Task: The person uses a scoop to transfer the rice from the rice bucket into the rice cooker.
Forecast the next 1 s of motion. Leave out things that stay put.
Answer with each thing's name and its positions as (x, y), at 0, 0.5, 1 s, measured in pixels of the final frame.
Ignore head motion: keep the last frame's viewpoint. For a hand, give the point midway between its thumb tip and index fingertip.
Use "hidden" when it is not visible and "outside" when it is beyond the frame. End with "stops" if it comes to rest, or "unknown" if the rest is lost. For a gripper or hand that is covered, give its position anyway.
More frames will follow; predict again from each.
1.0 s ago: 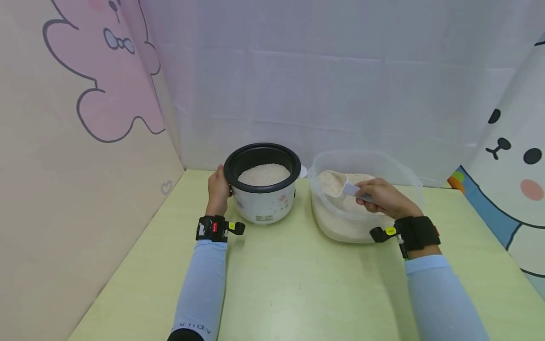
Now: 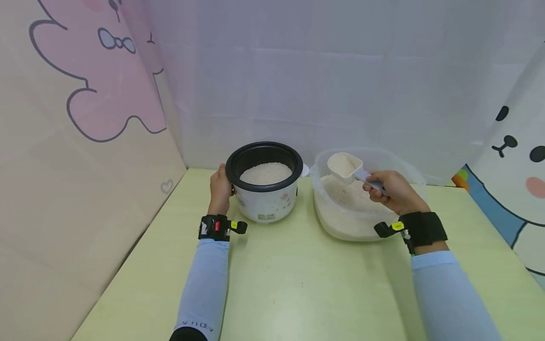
white plastic rice scoop: (349, 168) (333, 151) (308, 144)
right hand: (364, 175) (347, 162) (319, 159)

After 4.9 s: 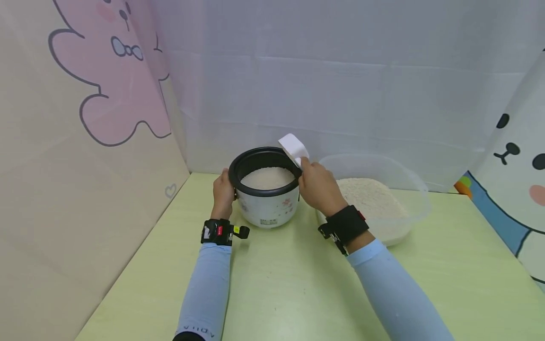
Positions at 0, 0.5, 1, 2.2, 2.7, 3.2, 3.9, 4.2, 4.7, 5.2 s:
white plastic rice scoop: (295, 150) (301, 149) (353, 156) hidden hidden (370, 205) (351, 206) (348, 206) (346, 205) (344, 201)
right hand: (301, 167) (312, 167) (360, 172) unknown

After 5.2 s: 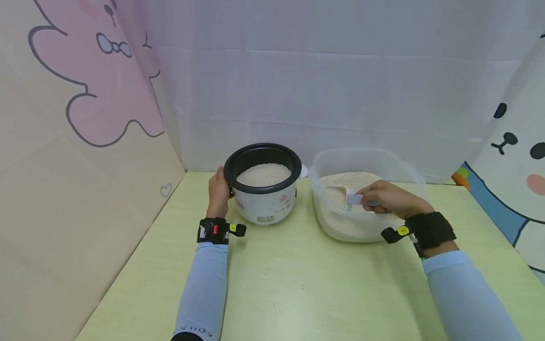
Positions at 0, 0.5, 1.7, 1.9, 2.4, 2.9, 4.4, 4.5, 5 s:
white plastic rice scoop: (341, 197) (341, 192) (348, 174) (351, 170) (349, 157) (324, 148) (294, 146) (290, 147) (284, 149)
right hand: (355, 199) (356, 196) (365, 182) (369, 179) (363, 168) (337, 163) (300, 161) (297, 162) (290, 161)

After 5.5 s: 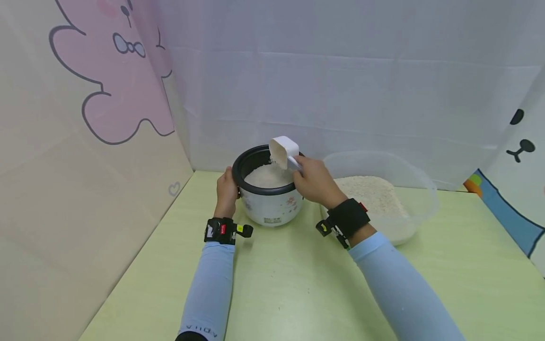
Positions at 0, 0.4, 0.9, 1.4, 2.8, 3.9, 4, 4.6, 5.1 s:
white plastic rice scoop: (285, 153) (282, 154) (283, 154) (287, 155) (357, 176) (352, 200) (351, 202) stops
right hand: (292, 164) (290, 166) (292, 169) (297, 170) (367, 193) (363, 212) (362, 213) (361, 215) (357, 214)

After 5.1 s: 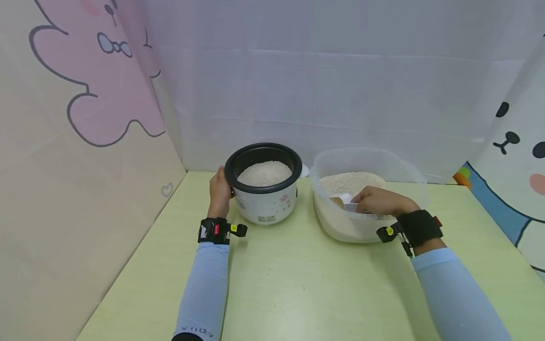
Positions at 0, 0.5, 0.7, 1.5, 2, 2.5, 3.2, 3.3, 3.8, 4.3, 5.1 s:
white plastic rice scoop: (342, 202) (342, 202) (343, 201) (342, 188) (344, 179) (347, 170) (334, 151) (330, 149) (310, 142) (304, 143) (297, 145)
right hand: (351, 210) (350, 207) (351, 203) (357, 192) (360, 184) (363, 174) (349, 162) (344, 160) (319, 154) (310, 158) (303, 159)

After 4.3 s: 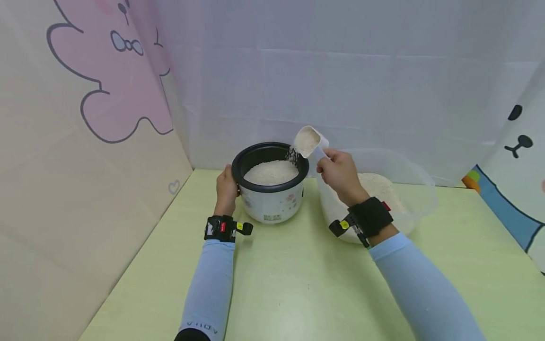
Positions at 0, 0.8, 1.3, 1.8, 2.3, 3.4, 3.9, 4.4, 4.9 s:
white plastic rice scoop: (311, 143) (304, 145) (298, 148) (288, 151) (279, 150) (282, 147) (281, 146) (313, 141) (346, 149)
right hand: (317, 158) (310, 159) (304, 160) (294, 162) (284, 163) (289, 161) (292, 164) (321, 160) (352, 164)

